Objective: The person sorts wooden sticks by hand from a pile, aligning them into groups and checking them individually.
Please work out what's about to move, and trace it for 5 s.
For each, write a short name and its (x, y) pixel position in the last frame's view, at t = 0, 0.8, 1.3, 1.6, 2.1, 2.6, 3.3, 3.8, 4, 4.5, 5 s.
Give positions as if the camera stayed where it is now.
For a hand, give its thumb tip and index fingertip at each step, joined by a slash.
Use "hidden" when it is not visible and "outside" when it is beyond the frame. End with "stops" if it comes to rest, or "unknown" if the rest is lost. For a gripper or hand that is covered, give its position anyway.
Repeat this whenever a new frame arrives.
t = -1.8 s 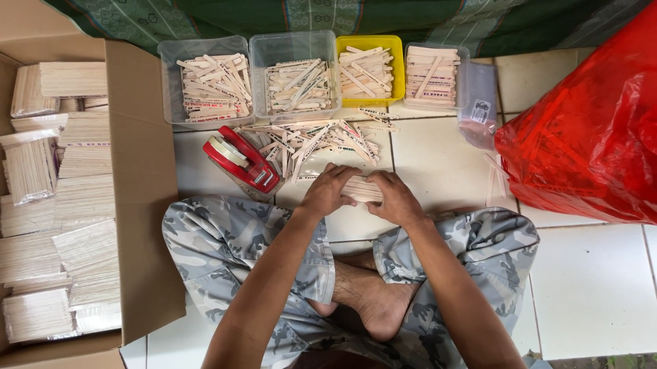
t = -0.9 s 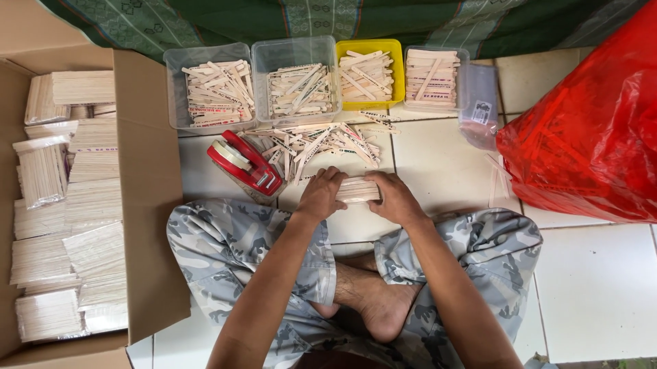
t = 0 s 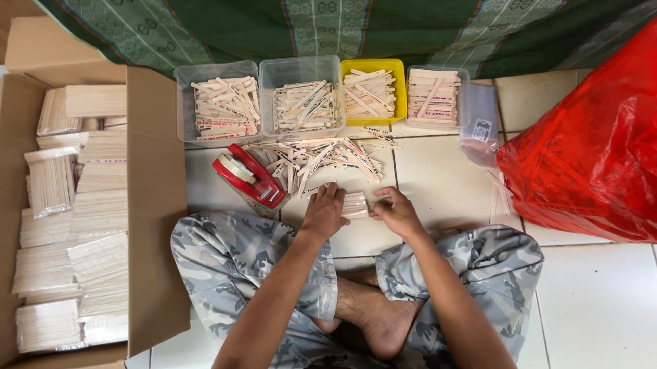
clear plastic packet of wooden sticks: (350, 206) (346, 203) (337, 207) (327, 210) stops
small handful of wooden sticks: hidden hidden (362, 155) (389, 161) (358, 191) (364, 188) (344, 188) (321, 183) (346, 194) (352, 194) (394, 218)
wooden stick with dark print: hidden hidden hidden hidden hidden hidden (396, 183) (381, 197) (379, 172) (387, 160) (381, 159)
left hand: (345, 220)/(343, 194) (348, 220)/(345, 194) (353, 215)/(351, 191) (361, 191)/(352, 178) (364, 191)/(367, 194) (360, 183)/(363, 184) (341, 176)/(343, 178) (312, 168)/(318, 169) (345, 178)/(347, 176) (353, 184)/(354, 184) (394, 217)/(392, 222)
right hand: (373, 207)/(374, 195) (373, 199)/(374, 190) (362, 161)/(370, 154) (394, 164)/(394, 168) (367, 195)/(360, 207) (375, 192)/(372, 196) (391, 185)/(390, 192) (382, 207)/(380, 203) (386, 194)/(385, 193) (373, 167)/(385, 138) (382, 218)/(378, 216)

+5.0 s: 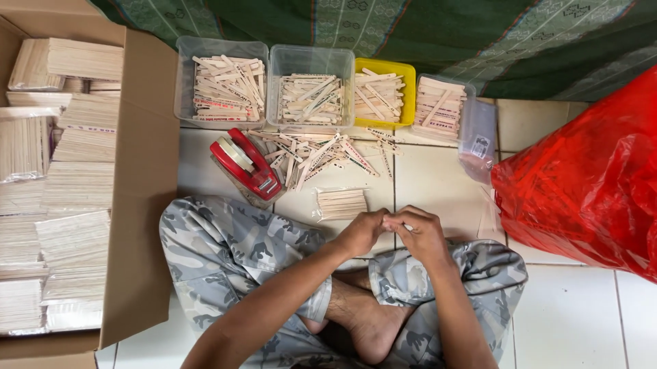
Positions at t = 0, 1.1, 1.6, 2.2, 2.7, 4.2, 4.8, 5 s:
small handful of wooden sticks: (395, 222) (392, 194) (380, 208) (381, 201) (375, 198) hidden hidden hidden
left hand: (393, 221)/(390, 226) (341, 219)/(346, 198) (341, 208)/(353, 189) (341, 209)/(355, 194) (344, 212)/(358, 193) (378, 230)/(360, 183) stops
right hand: (386, 221)/(383, 219) (394, 200)/(393, 197) (387, 215)/(381, 204) (378, 204)/(375, 194) (378, 202)/(375, 194) (381, 193)/(378, 185) (383, 193)/(380, 185) (390, 189)/(384, 186)

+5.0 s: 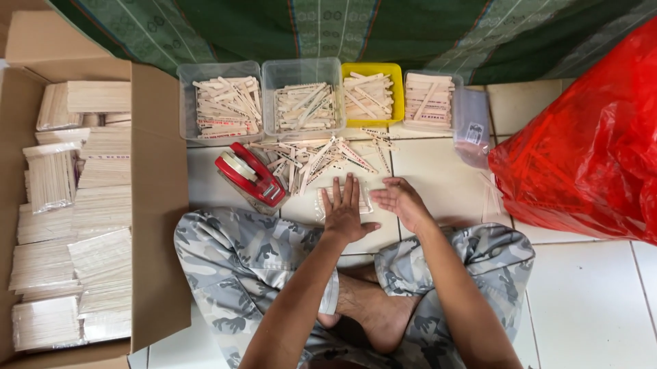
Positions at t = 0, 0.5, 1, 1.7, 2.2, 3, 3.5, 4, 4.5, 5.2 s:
clear plastic packet of wooden sticks: (346, 200) (342, 200) (338, 202) (338, 203) (339, 205) (338, 205) (350, 195) (347, 191) (348, 189) (345, 184)
wooden sticks with purple print: hidden hidden hidden hidden hidden (434, 77) (402, 192) (384, 196) (371, 198) (382, 197)
left hand: (380, 226)/(356, 180) (379, 224)/(357, 179) (377, 222)/(360, 186) (368, 208)/(368, 204) (369, 210)/(369, 208) (369, 211)/(369, 208) (349, 212)/(356, 186) (352, 210)/(356, 187) (349, 207)/(356, 185) (359, 200)/(353, 177)
right hand: (386, 183)/(381, 180) (373, 201)/(368, 197) (382, 190)/(379, 186) (441, 118)/(433, 122) (446, 118)/(430, 114) (440, 81)/(434, 70) (397, 180)/(393, 190) (386, 197)/(386, 204) (380, 198)/(376, 199) (395, 202)/(394, 190)

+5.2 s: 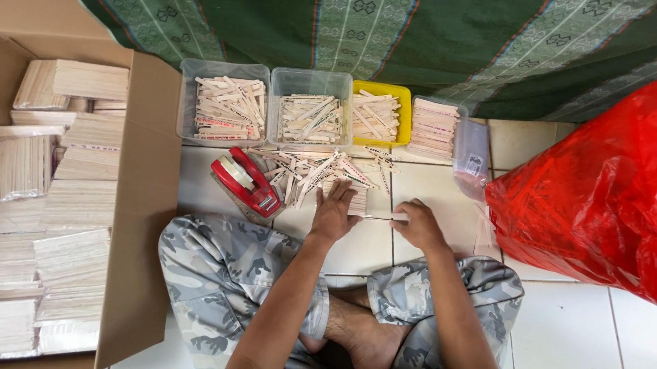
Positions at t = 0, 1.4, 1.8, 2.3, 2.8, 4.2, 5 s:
clear plastic packet of wooden sticks: (347, 201) (351, 204) (352, 207) (355, 211) (356, 215) (354, 210) (348, 213)
wooden sticks with purple print: (382, 218) (365, 214) (389, 214) (382, 206) (384, 202) hidden hidden
left hand: (359, 219)/(356, 195) (368, 222)/(361, 200) (369, 227)/(363, 197) (366, 231)/(361, 196) (359, 233)/(366, 201) (379, 241)/(364, 195) (376, 238)/(362, 194)
right hand: (394, 225)/(395, 213) (374, 214)/(369, 216) (402, 215)/(403, 219) (386, 210)/(389, 213) (392, 205)/(394, 203) (384, 211)/(381, 198) (381, 214)/(378, 207)

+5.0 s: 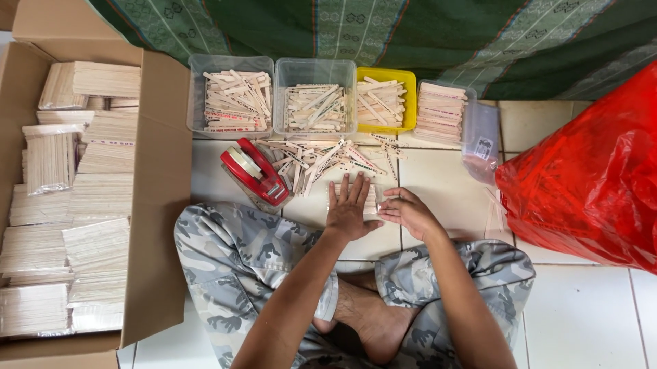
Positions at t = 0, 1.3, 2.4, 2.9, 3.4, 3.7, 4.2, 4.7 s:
few printed wooden sticks: hidden (411, 181) (390, 185) (391, 189) (367, 180) (368, 184) (373, 185) (391, 207)
left hand: (382, 223)/(368, 179) (379, 203)/(375, 184) (366, 185)/(374, 187) (357, 184)/(365, 185) (364, 180)/(375, 176) (366, 178)/(376, 167) (375, 181)/(384, 176) (366, 215)/(367, 186)
right hand: (388, 199)/(384, 193) (411, 177)/(403, 185) (398, 199)/(401, 190) (396, 201)/(400, 193) (375, 197)/(373, 191) (369, 196)/(368, 197) (376, 189)/(374, 185) (401, 209)/(399, 212)

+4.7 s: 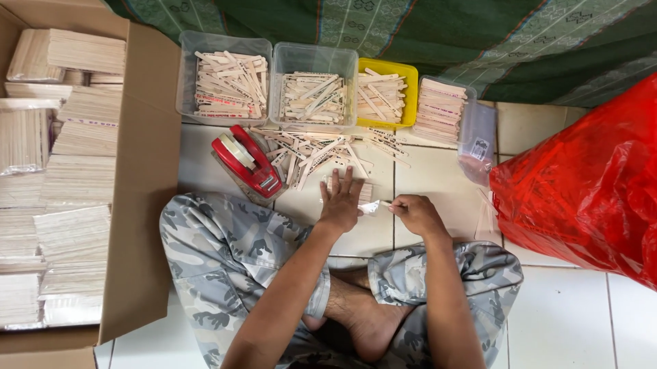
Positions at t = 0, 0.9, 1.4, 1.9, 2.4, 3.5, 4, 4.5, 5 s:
single wooden stick: hidden hidden hidden hidden hidden (353, 154) (380, 188) (381, 201) (376, 204)
left hand: (358, 211)/(361, 182) (363, 197)/(364, 178) (365, 199)/(365, 179) (366, 202)/(365, 180) (367, 201)/(363, 180) (370, 205)/(365, 180) (367, 204)/(366, 183) (364, 199)/(365, 183) (366, 195)/(366, 185)
right hand: (393, 207)/(391, 209) (382, 203)/(378, 199) (382, 203)/(379, 201) (382, 204)/(383, 208) (404, 208)/(401, 204) (354, 160)/(354, 148) (388, 189)/(386, 189) (383, 204)/(379, 199) (381, 206)/(379, 203)

